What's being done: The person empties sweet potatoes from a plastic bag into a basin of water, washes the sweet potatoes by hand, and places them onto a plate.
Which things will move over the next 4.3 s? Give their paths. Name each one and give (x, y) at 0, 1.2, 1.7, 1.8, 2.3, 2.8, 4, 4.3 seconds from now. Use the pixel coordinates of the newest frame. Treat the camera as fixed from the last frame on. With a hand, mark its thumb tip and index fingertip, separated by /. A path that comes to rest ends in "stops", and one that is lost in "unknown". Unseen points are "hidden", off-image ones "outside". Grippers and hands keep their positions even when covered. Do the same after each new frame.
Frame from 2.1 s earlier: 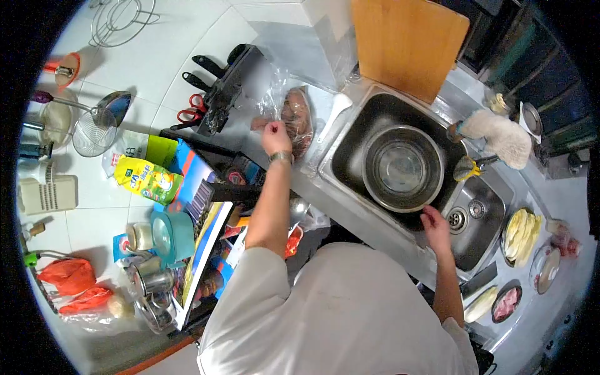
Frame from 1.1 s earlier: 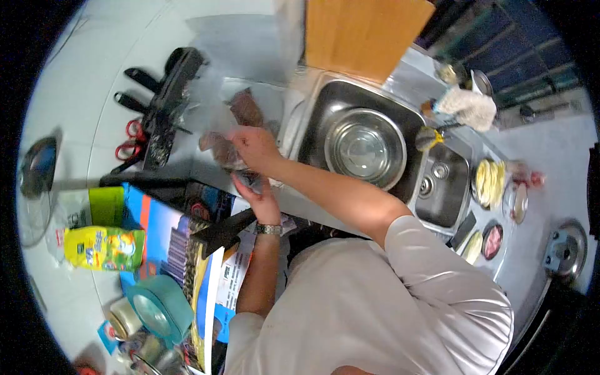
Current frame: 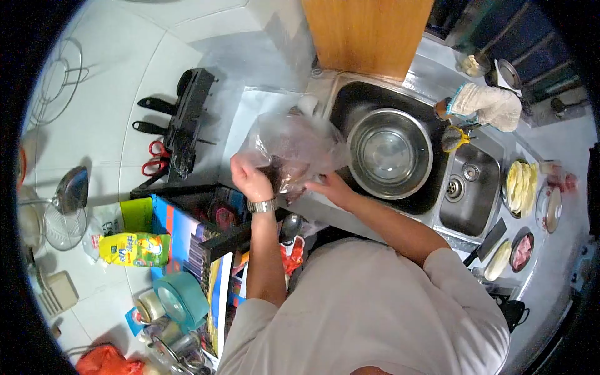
clear plastic bag: (292, 155) (344, 175) (338, 180) (343, 178) (342, 181) (344, 175) (358, 178) (350, 177)
pile of sweet potatoes: (291, 164) (315, 186) (312, 191) (313, 189) (312, 187) (310, 190) (326, 181) (325, 180)
left hand: (242, 157)/(246, 153) (344, 166)/(350, 140) (357, 167)/(347, 141) (358, 164)/(347, 144) (361, 160)/(348, 141) (348, 135)/(340, 142) (352, 124)/(346, 148) (345, 123)/(339, 136)
right hand: (306, 183)/(311, 159) (348, 177)/(349, 173) (364, 187)/(368, 188) (364, 195)/(371, 184) (335, 206)/(330, 199) (344, 212)/(346, 200) (363, 207)/(360, 198) (351, 205)/(358, 192)

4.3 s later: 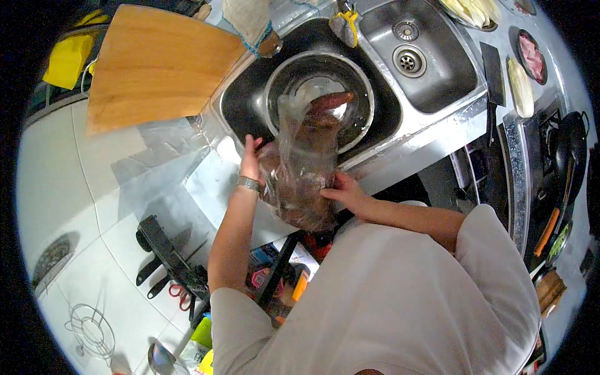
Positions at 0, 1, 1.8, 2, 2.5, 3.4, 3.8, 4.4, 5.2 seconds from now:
clear plastic bag: (302, 167) (297, 167) (301, 159) (299, 138) (275, 119) (305, 114) (358, 136) (362, 138) (388, 95)
pile of sweet potatoes: (303, 173) (303, 170) (311, 158) (309, 133) (313, 102) stops
left hand: (249, 136)/(265, 140) (267, 174)/(256, 159) (252, 173)/(257, 173) (248, 153)/(253, 154) (197, 113)/(207, 118) (355, 113)/(344, 98) (334, 137)/(349, 126) (379, 147)/(376, 132) (359, 165)/(343, 144)
right hand: (321, 193)/(319, 172) (323, 226)/(325, 220) (335, 201)/(335, 204) (332, 180)/(331, 184) (344, 137)/(338, 146) (360, 97)/(352, 90) (388, 131)/(382, 120) (385, 147)/(373, 132) (411, 109)/(402, 99)

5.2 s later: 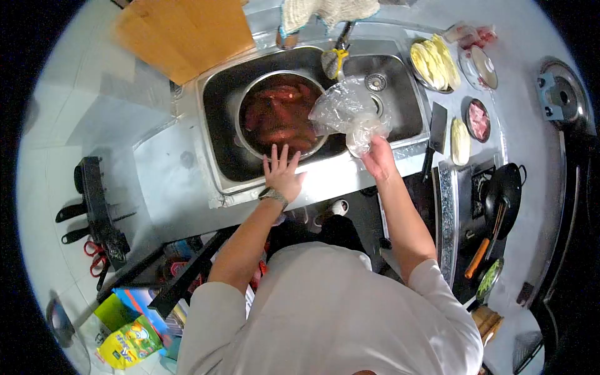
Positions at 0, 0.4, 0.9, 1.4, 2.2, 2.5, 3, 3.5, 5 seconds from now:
clear plastic bag: (351, 114) (389, 146) (421, 211) (386, 195) (364, 170) (363, 167) (365, 172) stops
left hand: (306, 173)/(298, 152) (307, 172)/(298, 153) (300, 172)/(295, 152) (298, 170)/(296, 152) (253, 169)/(244, 154) (241, 169)/(231, 156) (299, 174)/(294, 156) (305, 176)/(298, 158) unknown
right hand: (365, 131)/(359, 123) (403, 165)/(395, 155) (430, 227)/(428, 214) (392, 202)/(393, 195) (364, 180)/(365, 179) (363, 182)/(364, 182) (353, 210)/(353, 209) (361, 223)/(360, 218) unknown

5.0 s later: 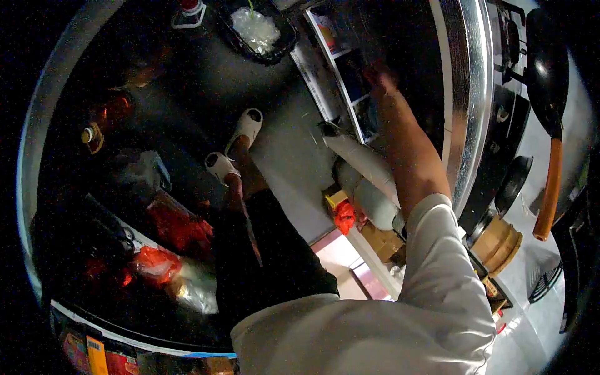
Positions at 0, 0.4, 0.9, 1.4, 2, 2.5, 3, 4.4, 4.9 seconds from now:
clear round plate: hidden hidden (322, 126) outside hidden hidden hidden hidden hidden

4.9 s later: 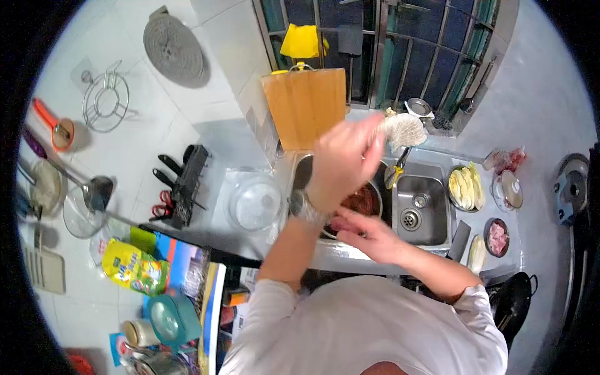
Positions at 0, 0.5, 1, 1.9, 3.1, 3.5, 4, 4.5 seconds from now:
red sweet potato: hidden hidden hidden hidden hidden hidden (341, 207) (356, 203)
left hand: (378, 135)/(381, 116) (365, 142)/(369, 121) (348, 120)/(365, 114) (273, 264)/(287, 215) (339, 183)/(341, 179) (343, 220)/(349, 198) (343, 230)/(343, 210) (359, 193)/(358, 194)
right hand: (339, 235)/(330, 210) (338, 256)/(315, 221) (342, 254)/(331, 224) (373, 251)/(371, 241) (368, 224)/(372, 217) (351, 206)/(363, 197) (353, 208)/(361, 202) (359, 204)/(357, 209)

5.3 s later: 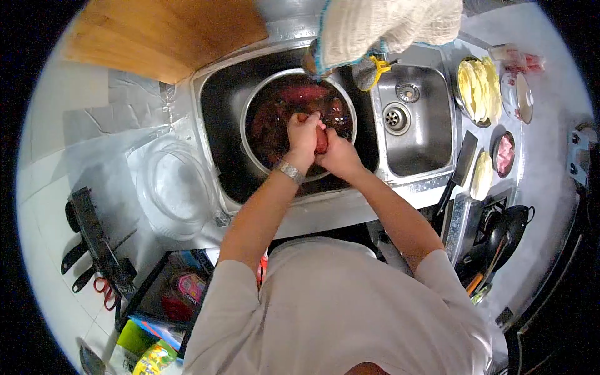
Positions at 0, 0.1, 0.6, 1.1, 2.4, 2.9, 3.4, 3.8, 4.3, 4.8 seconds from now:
red sweet potato: (316, 134) (318, 139) (308, 116) (312, 128) (313, 126) (326, 125) (322, 132) (319, 135) (317, 144) (308, 131)
left hand: (315, 111)/(312, 115) (316, 110)/(313, 115) (314, 102)/(308, 104) (313, 84)/(312, 97) (312, 94)/(317, 104) (335, 112)/(328, 108) (310, 99)/(325, 112) (318, 104)/(322, 108) (313, 113)/(320, 119) (311, 118)/(313, 112)
right hand: (319, 151)/(325, 140) (313, 156)/(315, 150) (315, 132)/(325, 121) (310, 144)/(308, 141) (307, 149)/(321, 122) (319, 144)/(335, 121) (317, 156)/(327, 130) (310, 160)/(316, 138) (317, 154)/(321, 143) (315, 117)/(319, 99)

